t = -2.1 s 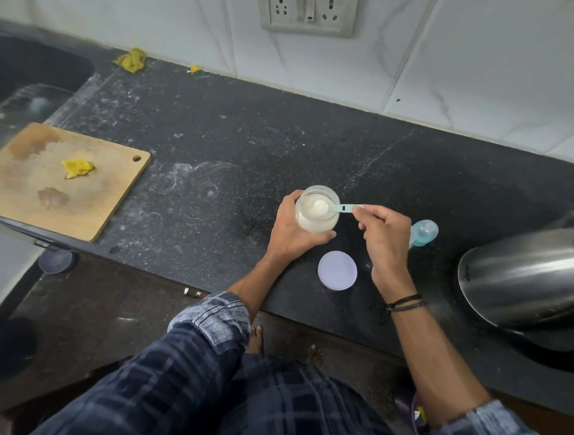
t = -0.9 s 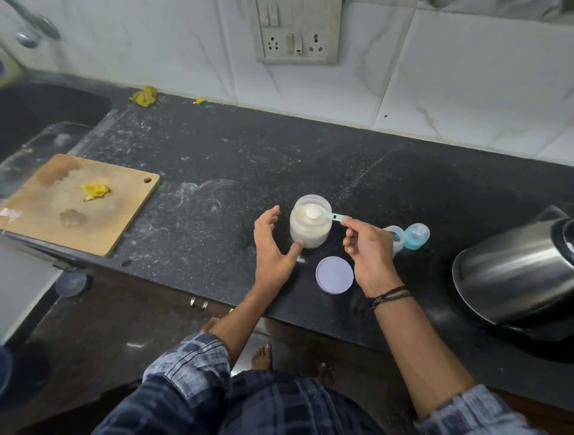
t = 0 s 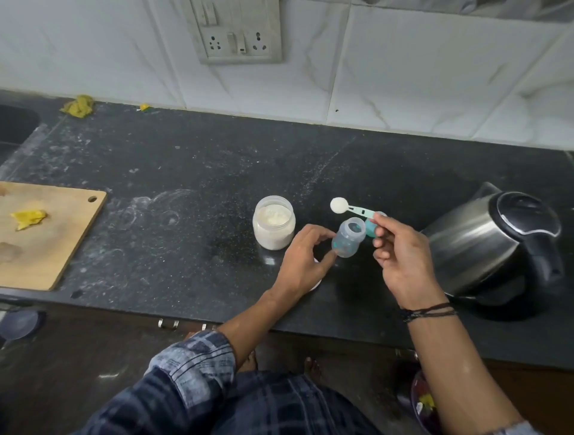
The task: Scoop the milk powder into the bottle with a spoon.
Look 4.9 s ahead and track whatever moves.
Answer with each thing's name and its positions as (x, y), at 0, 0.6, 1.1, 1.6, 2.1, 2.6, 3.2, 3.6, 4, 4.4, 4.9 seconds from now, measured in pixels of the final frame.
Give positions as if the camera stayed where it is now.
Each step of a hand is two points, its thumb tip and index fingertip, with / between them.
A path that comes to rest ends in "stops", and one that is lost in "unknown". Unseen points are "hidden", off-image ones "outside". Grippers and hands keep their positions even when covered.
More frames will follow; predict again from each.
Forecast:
light teal measuring spoon: (355, 210) (377, 225) (368, 228) (362, 234) (360, 234) (361, 234) (366, 233) (380, 224) (351, 211) (297, 205) (279, 212)
left hand: (337, 250)/(333, 235) (364, 247)/(346, 214) (363, 245)/(351, 220) (362, 243)/(350, 220) (362, 244)/(350, 220) (362, 243)/(349, 220) (362, 245)/(348, 220) (355, 243)/(344, 207) (291, 212)/(296, 180) (256, 198)/(249, 189) (246, 200)/(249, 197)
right hand: (372, 218)/(370, 220) (395, 230)/(394, 228) (379, 233)/(381, 233) (377, 240)/(376, 235) (377, 243)/(376, 235) (379, 241)/(376, 236) (382, 241)/(381, 234) (397, 232)/(398, 230) (370, 217)/(367, 219) (313, 206)/(309, 207) (287, 209)/(288, 216)

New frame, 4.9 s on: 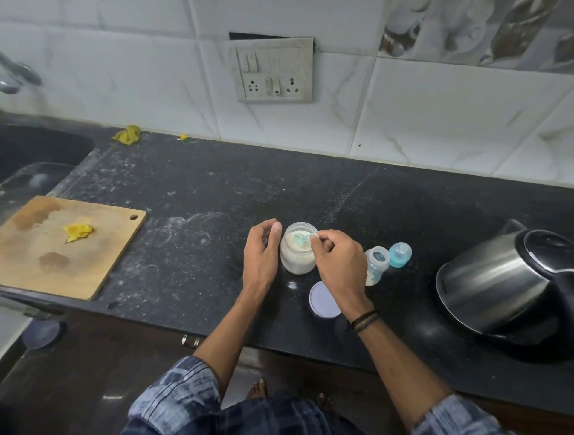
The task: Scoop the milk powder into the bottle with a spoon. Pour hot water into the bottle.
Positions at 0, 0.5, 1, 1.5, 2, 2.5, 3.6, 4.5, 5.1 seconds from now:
small clear baby bottle: (375, 265) (375, 265) (375, 265) (375, 265) (375, 265) (375, 264) (384, 267) (396, 250) (396, 260)
steel electric kettle with black handle: (508, 283) (508, 283) (508, 283) (508, 283) (508, 283) (508, 283) (503, 280) (502, 287) (495, 295)
left hand: (277, 225)/(278, 222) (272, 226)/(278, 226) (274, 229)/(279, 228) (307, 236)/(305, 228) (390, 285)/(371, 254) (394, 277)/(369, 245) (397, 279)/(385, 250) (411, 264)/(395, 235) (410, 277)/(395, 246)
right hand: (315, 236)/(315, 242) (309, 233)/(310, 233) (306, 233)/(313, 230) (359, 261)/(356, 259) (420, 284)/(417, 278) (557, 292)/outside (557, 283)/outside outside outside/(569, 274)

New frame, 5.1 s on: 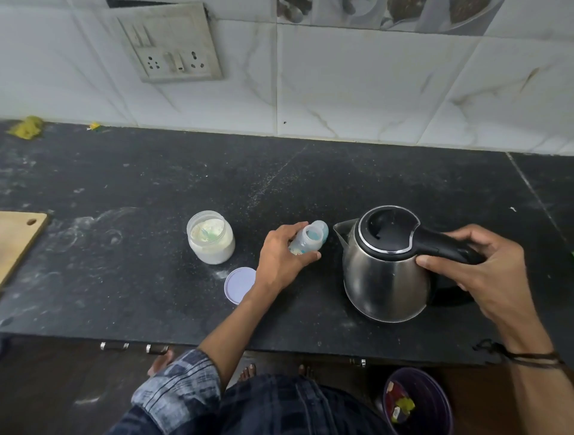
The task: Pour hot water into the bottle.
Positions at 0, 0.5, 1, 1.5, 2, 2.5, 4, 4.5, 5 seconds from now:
small clear baby bottle: (306, 239) (299, 241) (294, 241) (289, 240) (288, 241) (288, 241) (284, 241) stops
steel electric kettle with black handle: (387, 265) (376, 257) (367, 254) (360, 253) stops
left hand: (318, 255)/(305, 226) (312, 255)/(299, 224) (309, 254)/(296, 224) (304, 254)/(290, 224) (303, 253)/(290, 225) (301, 253)/(289, 225) stops
right hand: (427, 260)/(433, 240) (399, 248)/(412, 227) (385, 242)/(396, 220) (367, 237)/(381, 216) (368, 236)/(381, 214) (369, 236)/(382, 214) (369, 234)/(381, 213) stops

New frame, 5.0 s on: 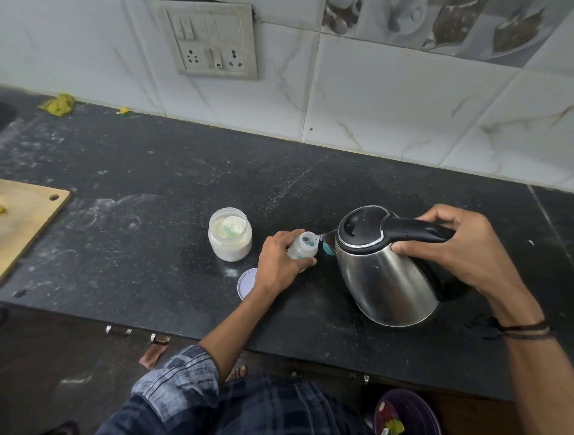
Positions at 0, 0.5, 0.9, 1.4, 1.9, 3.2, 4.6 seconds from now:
small clear baby bottle: (302, 247) (304, 247) (304, 248) (306, 251) (311, 250) (315, 259) (310, 262)
steel electric kettle with black handle: (382, 266) (381, 266) (381, 267) (381, 267) (382, 267) (413, 273) (427, 264)
left hand: (315, 261)/(307, 232) (315, 261)/(307, 233) (316, 262)/(306, 234) (318, 263)/(308, 235) (323, 261)/(314, 233) (325, 270)/(316, 243) (320, 275)/(310, 248)
right hand: (397, 249)/(409, 230) (393, 250)/(409, 231) (392, 250)/(408, 232) (394, 251)/(408, 232) (399, 249)/(410, 231) (464, 270)/(481, 269) (388, 285)/(406, 283)

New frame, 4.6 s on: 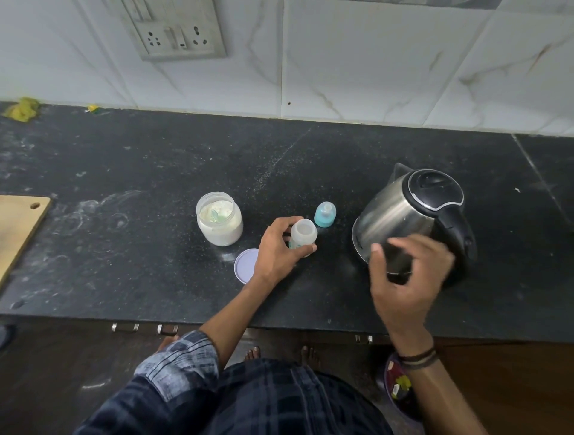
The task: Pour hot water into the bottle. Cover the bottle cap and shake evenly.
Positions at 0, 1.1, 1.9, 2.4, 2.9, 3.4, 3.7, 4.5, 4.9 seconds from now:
teal bottle cap with clear cover: (325, 214) (320, 216) (324, 211) (315, 216) (304, 224) stops
right hand: (378, 245)/(394, 240) (325, 226)/(319, 208) (327, 215)/(321, 196) (317, 220)/(310, 202) (302, 230)/(298, 207) (306, 230)/(298, 203) (303, 234)/(289, 207) (292, 240)/(305, 201) (289, 239)/(307, 206)

